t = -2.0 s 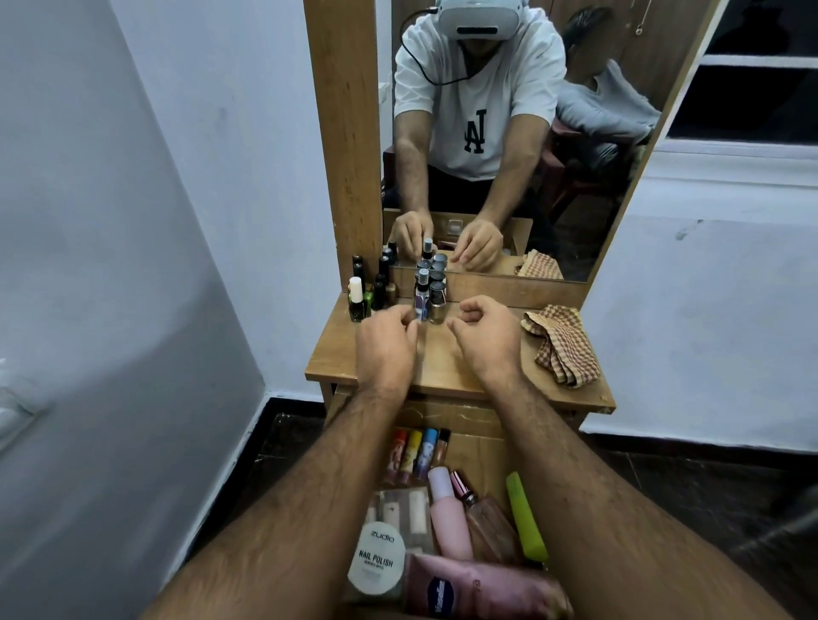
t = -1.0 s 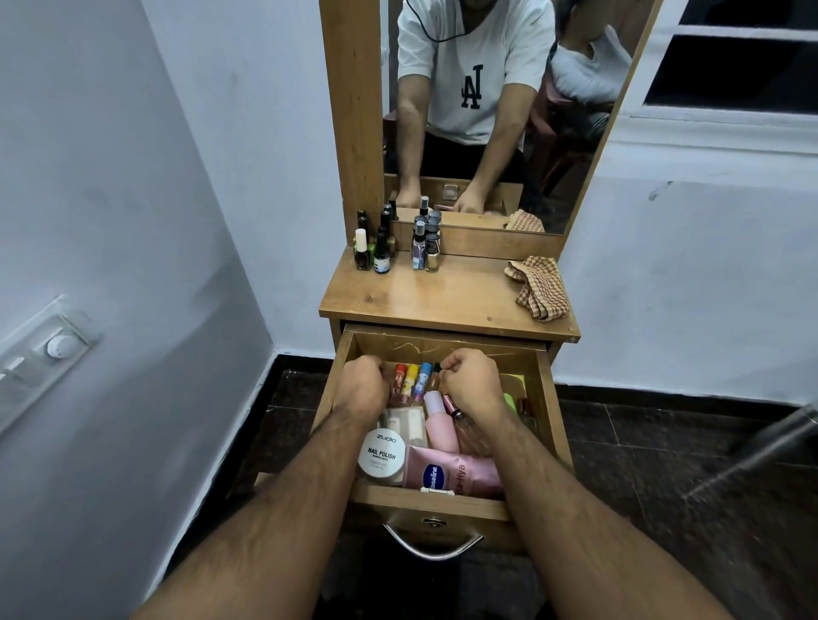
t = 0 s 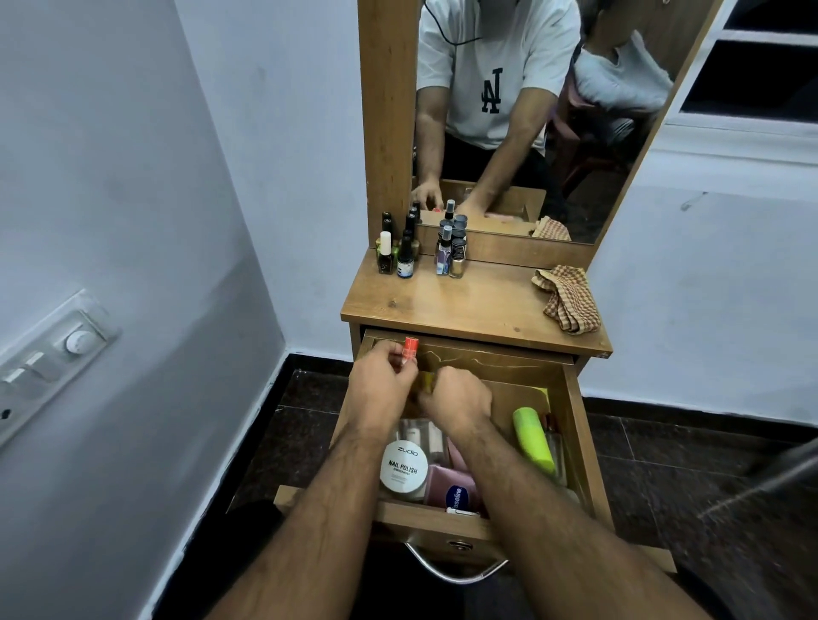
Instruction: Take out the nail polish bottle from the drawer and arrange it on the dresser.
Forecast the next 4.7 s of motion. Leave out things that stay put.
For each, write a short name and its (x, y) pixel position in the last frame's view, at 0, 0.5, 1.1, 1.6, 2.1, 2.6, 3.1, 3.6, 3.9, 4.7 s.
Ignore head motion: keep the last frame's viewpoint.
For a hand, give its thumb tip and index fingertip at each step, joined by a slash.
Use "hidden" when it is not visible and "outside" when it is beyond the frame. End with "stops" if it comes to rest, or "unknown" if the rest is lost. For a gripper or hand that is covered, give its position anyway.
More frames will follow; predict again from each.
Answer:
red-capped lip balm: (409, 352) (401, 341) (421, 290) (467, 285) (478, 287) (477, 277) (471, 269) stops
yellow-capped lip balm: (427, 381) (430, 371) (479, 287) (490, 281) (492, 284) (489, 276) (482, 269) (489, 269) stops
left hand: (411, 358)/(403, 351) (406, 345)/(401, 341) (426, 280)/(423, 291) (470, 272)/(466, 289) (469, 285)/(468, 289) (463, 289)/(472, 284) (456, 287)/(459, 274) (458, 291)/(458, 288) (436, 364)/(438, 364) (451, 382)/(450, 385)
right hand: (422, 388)/(434, 393) (426, 380)/(436, 392) (470, 291)/(478, 307) (479, 282)/(490, 296) (483, 292)/(494, 297) (479, 293)/(490, 283) (475, 284)/(483, 273) (489, 283)/(492, 278) (476, 363)/(476, 369) (448, 395)/(461, 389)

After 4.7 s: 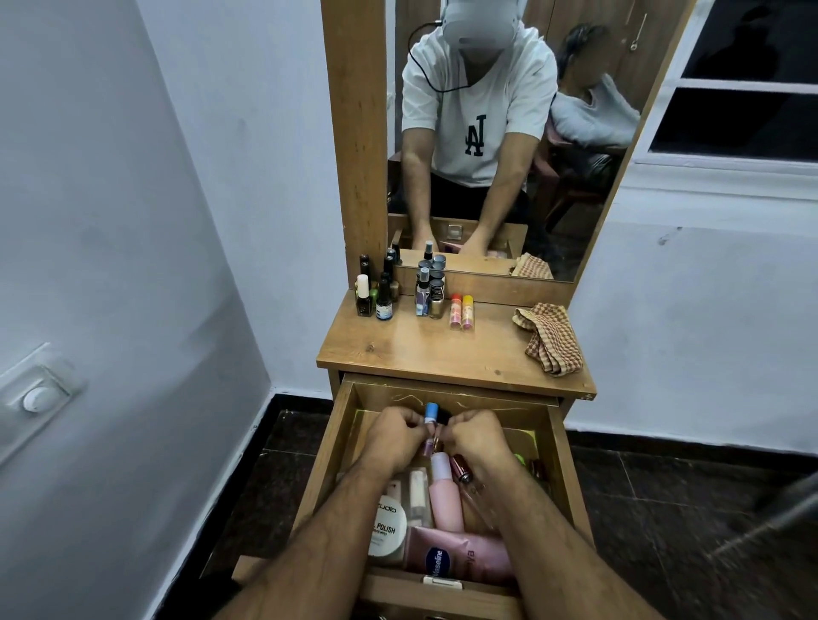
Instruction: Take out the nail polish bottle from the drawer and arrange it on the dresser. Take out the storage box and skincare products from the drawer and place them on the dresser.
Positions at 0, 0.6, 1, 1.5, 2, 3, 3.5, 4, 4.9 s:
blue-capped lip balm: (429, 423) (472, 361) (489, 317) (477, 314) stops
small brown black-capped tube: (441, 427) (486, 363) (501, 315) (486, 307) (482, 310) (481, 309) (482, 309) (483, 316) (483, 316)
left hand: (433, 428)/(432, 430) (471, 359)/(472, 361) (480, 320)/(488, 316) (447, 323)/(443, 309) (466, 325)/(449, 310) (451, 321)/(442, 308) (454, 319)/(444, 312) (446, 341)/(440, 330) (365, 454)/(384, 444)
right hand: (430, 442)/(443, 435) (477, 367)/(480, 361) (488, 316)/(491, 316) (478, 308)/(488, 310) (469, 307)/(486, 311) (477, 321)/(480, 312) (478, 322)/(480, 310) (482, 327)/(489, 310) (450, 456)/(443, 457)

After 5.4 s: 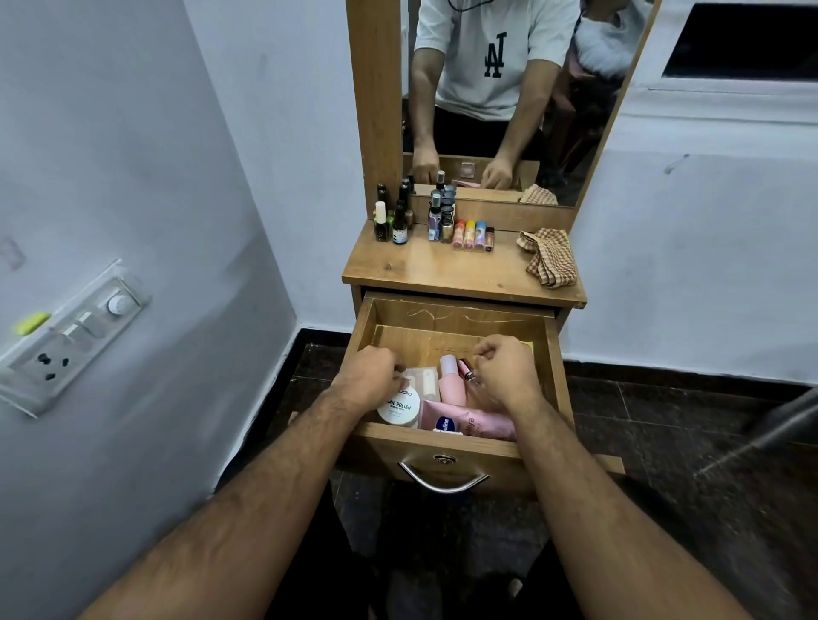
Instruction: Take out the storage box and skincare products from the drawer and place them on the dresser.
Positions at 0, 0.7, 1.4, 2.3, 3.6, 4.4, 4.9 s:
clear plastic storage box: (418, 385) (422, 385) (416, 379) (429, 300) (396, 253) stops
left hand: (404, 374)/(402, 367) (414, 369)/(410, 362) (418, 353)/(426, 347) (391, 303)/(394, 298) (368, 253)/(363, 256) (368, 251)/(365, 253) (356, 241)/(352, 240)
right hand: (480, 356)/(471, 356) (456, 368)/(452, 363) (438, 382)/(440, 368) (462, 291)/(474, 285) (426, 259)/(434, 257) (425, 258)/(436, 256) (434, 251)/(440, 255)

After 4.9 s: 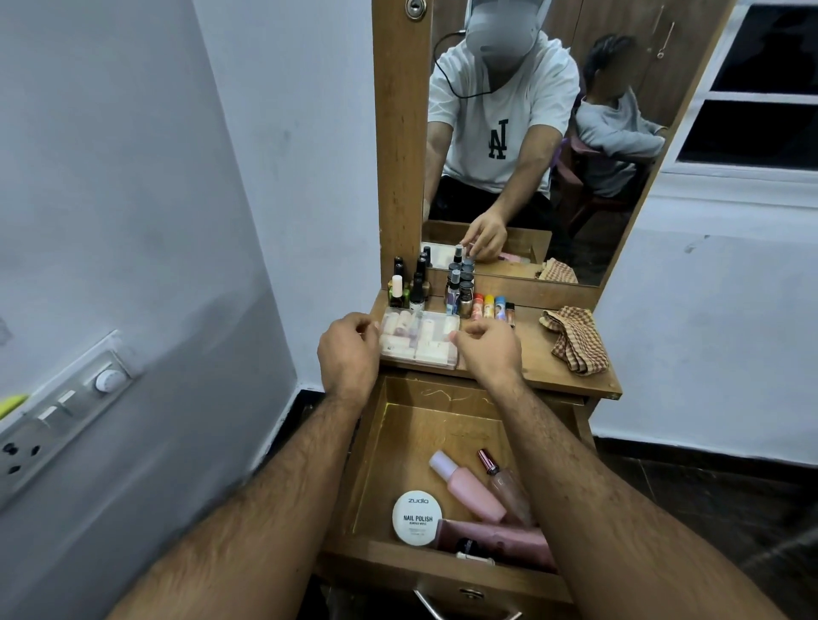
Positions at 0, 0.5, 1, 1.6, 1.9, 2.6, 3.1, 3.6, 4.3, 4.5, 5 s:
round white nail polish remover jar: (417, 518) (417, 518) (423, 515) (427, 438) (422, 344) (417, 322) stops
lime green bottle: (548, 494) (548, 494) (548, 494) (548, 494) (548, 494) (548, 494) (548, 494) (548, 494) (551, 498) (545, 483) (542, 469)
left hand: (371, 318)/(367, 315) (404, 468)/(400, 467) (415, 502)/(400, 490) (408, 421)/(409, 419) (405, 337)/(402, 328) (405, 311)/(398, 310) (422, 329)/(418, 323) (467, 438)/(466, 433) (457, 457)/(460, 443) (459, 456)/(465, 443) (483, 472)/(490, 428)
right hand: (454, 330)/(459, 333) (444, 468)/(444, 484) (446, 498)/(449, 490) (439, 433)/(442, 428) (436, 336)/(442, 335) (426, 313)/(436, 317) (465, 309)/(466, 327) (531, 439)/(531, 449) (539, 459)/(555, 463) (527, 487)/(550, 479) (537, 451)/(546, 432)

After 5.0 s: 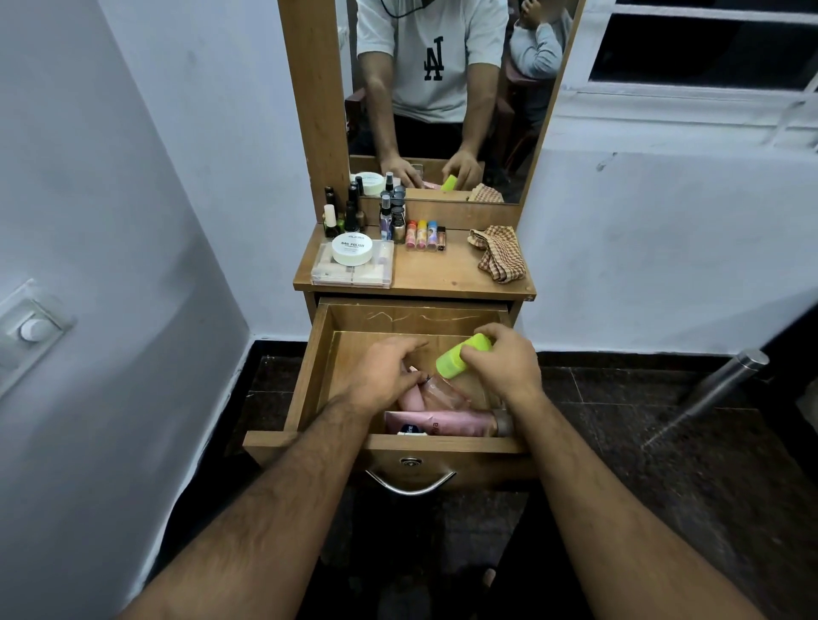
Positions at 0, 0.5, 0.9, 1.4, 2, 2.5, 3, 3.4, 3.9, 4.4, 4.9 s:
lime green bottle: (463, 355) (419, 336) (408, 336) (397, 337) (399, 332) (412, 225) (421, 219) stops
slim clear perfume bottle: (493, 380) (493, 380) (479, 375) (462, 368) (458, 350) (460, 256) (441, 234) (440, 230) stops
left hand: (420, 372)/(425, 336) (424, 359)/(410, 334) (415, 361)/(402, 337) (407, 362)/(391, 337) (411, 359)/(395, 335) (424, 260)/(401, 237) (406, 250)/(405, 246) (411, 248)/(406, 240) (406, 248)/(404, 240) (411, 325)/(404, 326) (413, 372)/(393, 385)
right hand: (463, 348)/(473, 334) (490, 320)/(493, 331) (483, 369)/(477, 368) (467, 374)/(470, 370) (453, 354)/(460, 333) (452, 257)/(463, 241) (437, 241)/(442, 224) (439, 240)/(436, 221) (442, 244)/(454, 208) (439, 311)/(439, 313) (426, 395)/(442, 383)

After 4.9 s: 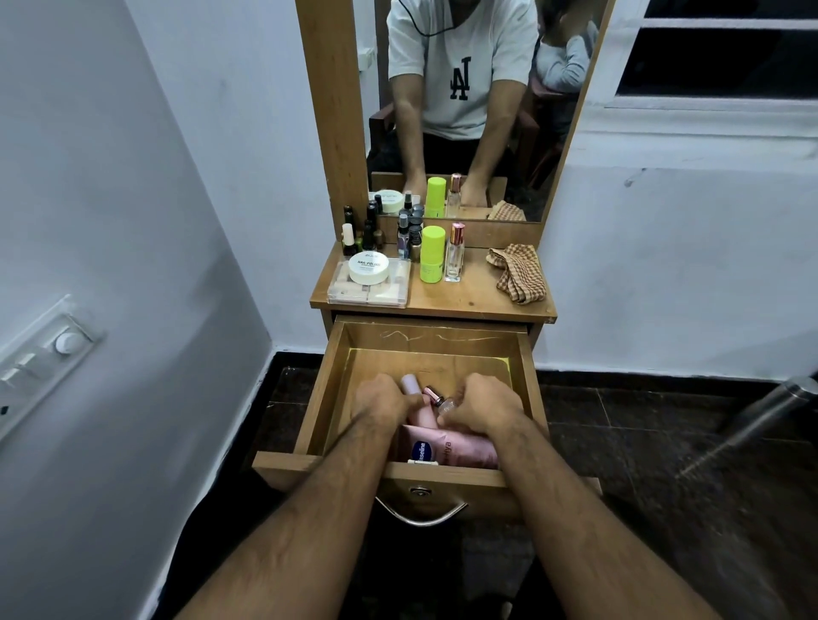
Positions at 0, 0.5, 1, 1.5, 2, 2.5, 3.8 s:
pink bottle with lilac cap: (419, 404) (416, 398) (419, 393) (424, 360) (426, 274) (433, 262) (431, 258)
pink glass perfume bottle: (444, 405) (451, 397) (453, 392) (455, 366) (469, 283) (459, 265) (457, 259)
left hand: (427, 395)/(407, 407) (427, 398)/(406, 405) (430, 393)/(416, 366) (432, 359)/(421, 345) (433, 274)/(415, 255) (437, 265)/(426, 246) (421, 271)/(416, 253)
right hand: (439, 418)/(457, 407) (446, 411)/(458, 403) (445, 405)/(455, 392) (444, 376)/(456, 352) (453, 290)/(478, 277) (441, 274)/(467, 263) (460, 277)/(477, 273)

